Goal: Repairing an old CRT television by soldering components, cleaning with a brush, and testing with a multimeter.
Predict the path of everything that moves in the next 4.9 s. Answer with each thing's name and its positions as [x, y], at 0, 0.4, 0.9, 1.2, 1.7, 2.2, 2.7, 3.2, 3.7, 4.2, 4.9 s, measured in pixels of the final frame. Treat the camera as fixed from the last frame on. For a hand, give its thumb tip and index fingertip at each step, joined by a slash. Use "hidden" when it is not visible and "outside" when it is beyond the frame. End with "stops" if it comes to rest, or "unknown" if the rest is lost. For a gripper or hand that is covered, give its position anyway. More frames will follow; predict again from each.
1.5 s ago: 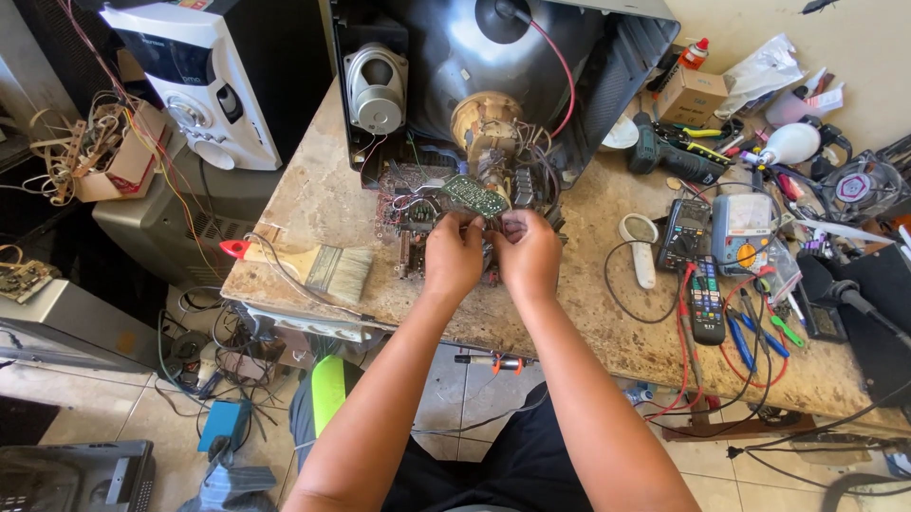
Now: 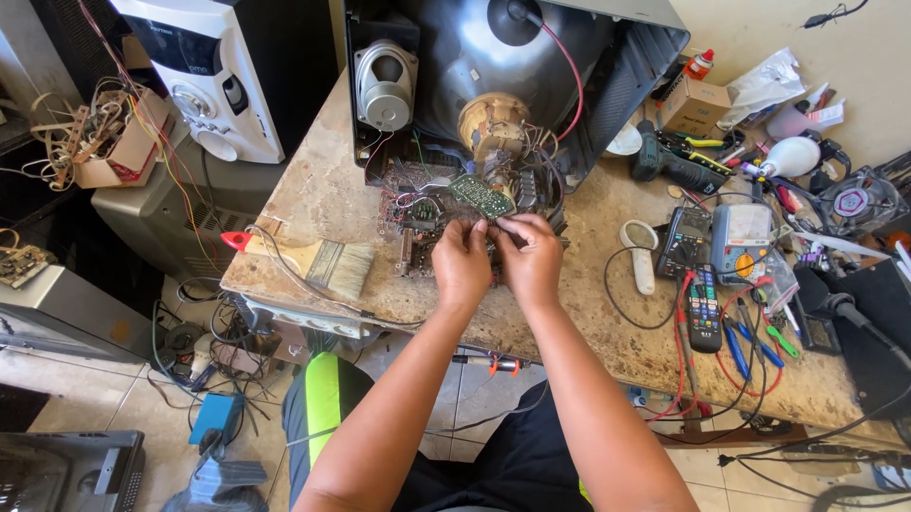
left hand: [482, 226]/[482, 232] [482, 223]/[482, 230] [486, 241]/[485, 223] [479, 228]/[482, 224] [477, 214]/[478, 217] [485, 224]/[481, 222] [474, 225]/[470, 212] [484, 225]/[458, 210] [494, 234]/[480, 230] [464, 244]/[474, 239] [413, 316]/[394, 297]
right hand: [496, 235]/[496, 221] [494, 231]/[493, 228] [493, 234]/[490, 225] [485, 219]/[492, 220] [493, 226]/[496, 226] [487, 240]/[486, 235] [489, 223]/[494, 222] [489, 241]/[489, 237] [564, 307]/[566, 295] [620, 327]/[623, 314] [628, 326]/[631, 316]

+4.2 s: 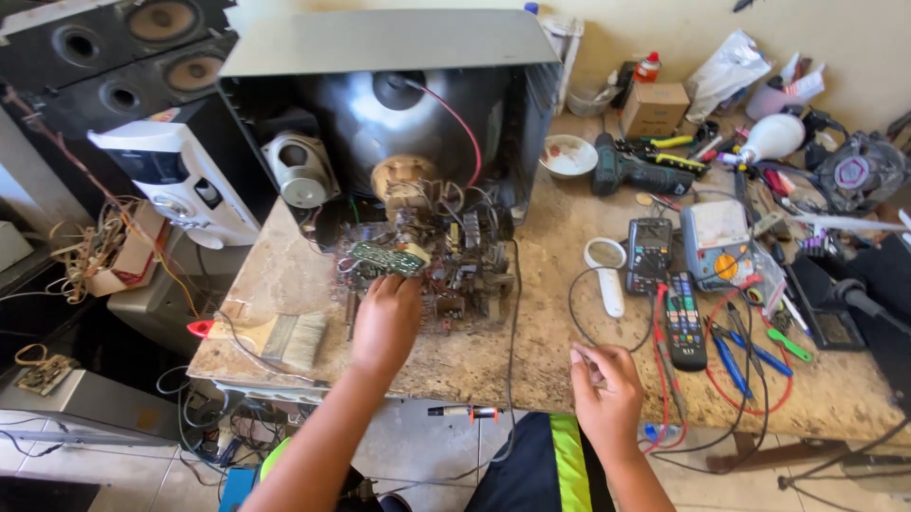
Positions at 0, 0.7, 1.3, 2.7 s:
grey power cord with plug: [501, 457] [501, 457] [527, 450] [520, 454]
left hand: [405, 297]/[415, 290] [350, 381]/[328, 364] [330, 501]/[324, 503] [288, 407]/[285, 411]
right hand: [574, 358]/[575, 344] [593, 354]/[593, 343] stops

